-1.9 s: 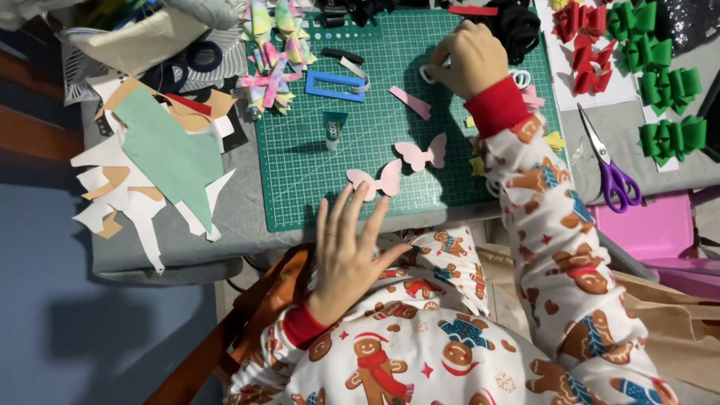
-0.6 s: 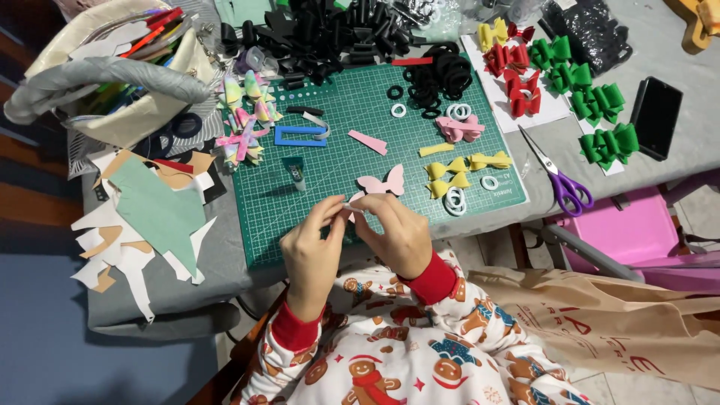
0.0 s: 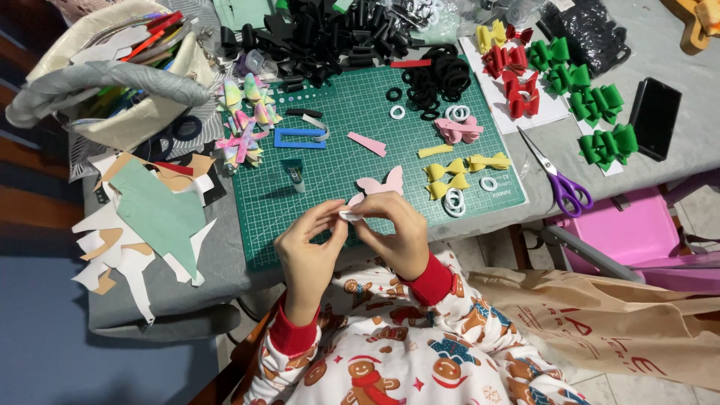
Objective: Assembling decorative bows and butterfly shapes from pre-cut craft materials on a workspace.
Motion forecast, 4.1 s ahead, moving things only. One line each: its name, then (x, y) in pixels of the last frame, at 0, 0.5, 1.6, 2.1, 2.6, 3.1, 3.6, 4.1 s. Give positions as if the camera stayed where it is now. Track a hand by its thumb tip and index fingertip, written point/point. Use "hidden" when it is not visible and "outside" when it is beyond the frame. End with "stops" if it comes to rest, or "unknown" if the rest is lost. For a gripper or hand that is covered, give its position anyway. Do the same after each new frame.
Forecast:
left hand: (342, 216)/(339, 198) (352, 221)/(343, 203) (342, 216)/(337, 206) (331, 219)/(326, 215) (334, 223)/(328, 220) (333, 223)/(328, 224) (334, 223)/(326, 221) (336, 232)/(337, 223)
right hand: (358, 219)/(362, 205) (358, 217)/(366, 204) (352, 216)/(358, 202) (348, 218)/(356, 209) (346, 219)/(356, 211) stops

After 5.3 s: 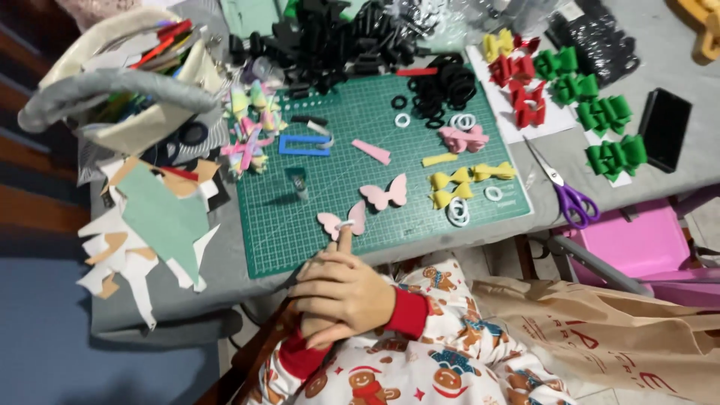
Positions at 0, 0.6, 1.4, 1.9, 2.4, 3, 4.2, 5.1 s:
left hand: (353, 265)/(348, 232) (337, 299)/(334, 273) (318, 346)/(317, 318) (312, 374)/(312, 342) (335, 299)/(336, 268) (341, 281)/(345, 243) (336, 278)/(337, 244) (346, 275)/(344, 234)
right hand: (310, 347)/(296, 302) (305, 326)/(300, 301) stops

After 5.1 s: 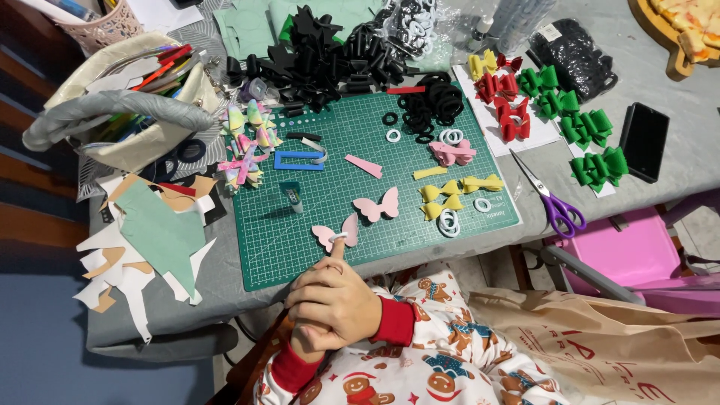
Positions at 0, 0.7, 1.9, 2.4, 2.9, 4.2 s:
left hand: (341, 285)/(338, 245) (333, 288)/(334, 253) (330, 288)/(339, 252) (325, 288)/(335, 253) (329, 290)/(337, 255) (336, 286)/(341, 248)

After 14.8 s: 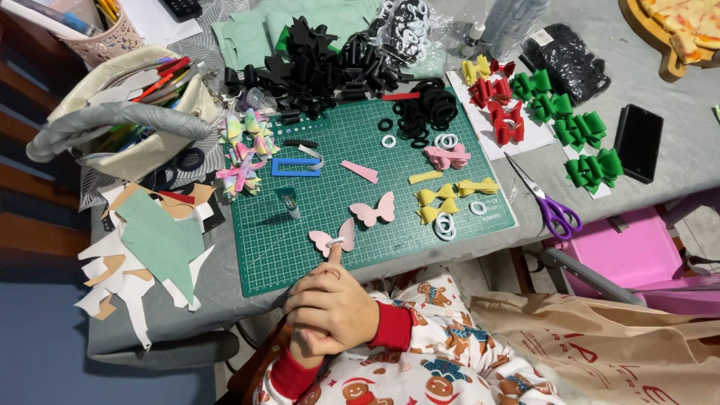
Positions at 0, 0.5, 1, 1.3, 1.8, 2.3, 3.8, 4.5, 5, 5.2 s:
left hand: (327, 289)/(336, 253) (334, 290)/(338, 252) (330, 295)/(335, 260) (336, 293)/(338, 255) (328, 294)/(333, 259) (340, 290)/(340, 251) (333, 275)/(330, 250) stops
right hand: (300, 334)/(293, 320) (300, 335)/(295, 320) (300, 335)/(294, 320) (299, 334)/(293, 319) (300, 335)/(293, 318) (308, 333)/(294, 318) (394, 193)/(392, 180) (358, 181)/(364, 170) (362, 176)/(368, 166) (363, 175)/(367, 166)

